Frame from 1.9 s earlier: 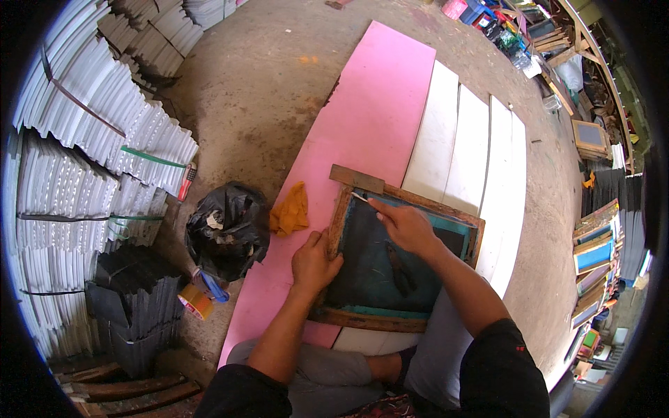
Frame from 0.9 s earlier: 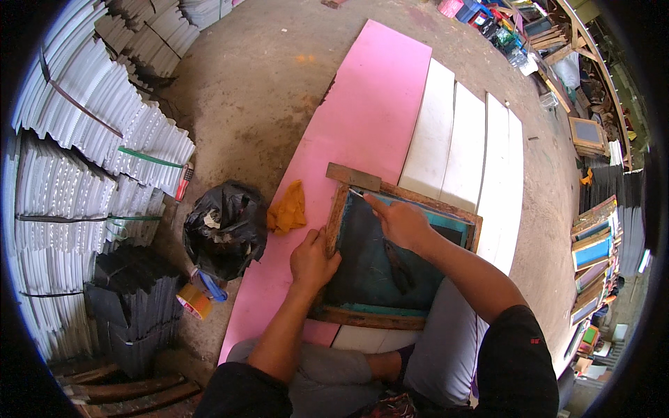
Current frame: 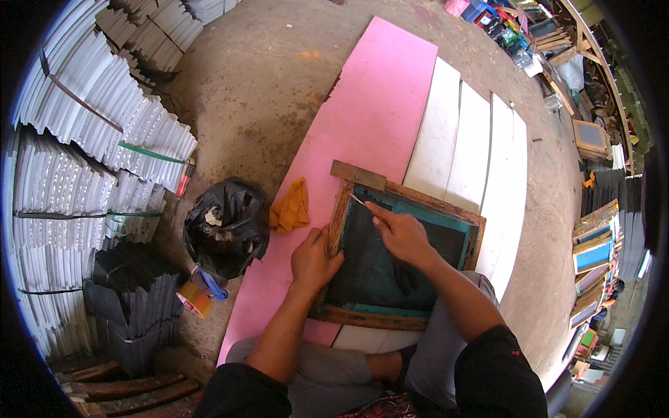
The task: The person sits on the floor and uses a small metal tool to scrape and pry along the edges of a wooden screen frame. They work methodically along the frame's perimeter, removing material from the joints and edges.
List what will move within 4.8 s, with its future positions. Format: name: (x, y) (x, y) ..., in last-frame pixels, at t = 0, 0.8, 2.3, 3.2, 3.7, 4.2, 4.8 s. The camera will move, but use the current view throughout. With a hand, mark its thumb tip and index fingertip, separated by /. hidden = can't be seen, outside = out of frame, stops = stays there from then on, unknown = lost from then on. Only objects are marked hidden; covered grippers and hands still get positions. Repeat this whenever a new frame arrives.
right hand: (377, 219)/(370, 201) (375, 220)/(366, 204) (373, 218)/(363, 210) (370, 231)/(361, 209) (370, 229)/(362, 210) (377, 234)/(367, 215) (379, 228)/(371, 210)

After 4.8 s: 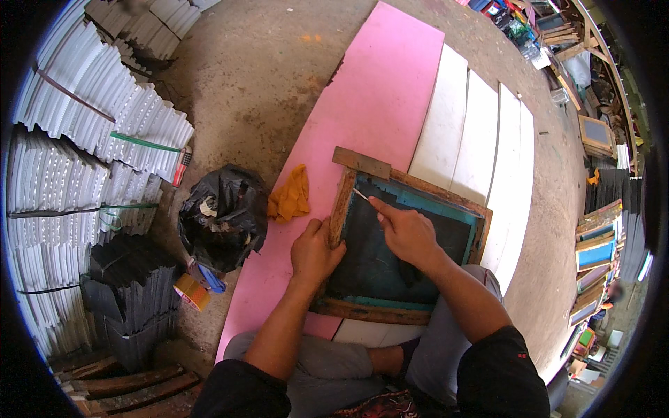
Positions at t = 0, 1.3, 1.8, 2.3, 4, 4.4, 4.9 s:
small red-handled screwdriver: (367, 199) (370, 190) (369, 192) (362, 189) (364, 208) (360, 211) (358, 211)
right hand: (382, 219)/(373, 199) (384, 207)/(375, 191) (379, 209)/(369, 190) (377, 206)/(370, 190) (373, 223)/(365, 206) (375, 229)/(365, 209) (370, 232)/(363, 211)

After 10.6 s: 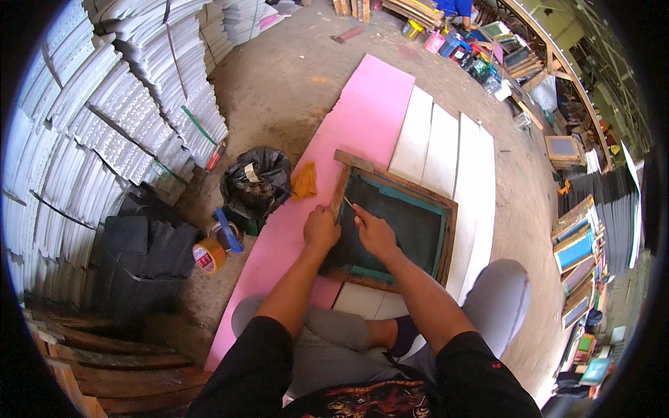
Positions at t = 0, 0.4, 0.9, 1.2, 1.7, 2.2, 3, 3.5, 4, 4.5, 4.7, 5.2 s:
small red-handled screwdriver: (352, 207) (360, 212) (377, 222) (375, 228) (366, 227) (361, 226) (363, 227) (359, 227) (362, 229) (367, 226) stops
wooden screen frame with dark mesh: (391, 229) (398, 237) (400, 248) stops
left hand: (336, 227)/(329, 215) (346, 231)/(338, 221) (353, 245)/(343, 230) (349, 245)/(337, 229) (348, 248)/(338, 236) (346, 248)/(337, 235) (348, 248)/(338, 236) (346, 248)/(335, 236) (348, 247)/(338, 236) stops
right hand: (358, 218)/(357, 206) (364, 226)/(364, 213) (382, 240)/(380, 222) (381, 245)/(378, 229) (374, 242)/(369, 229) (372, 244)/(366, 230) (372, 243)/(367, 231) (369, 243)/(363, 230) (371, 237)/(364, 226) (377, 239)/(369, 228) stops

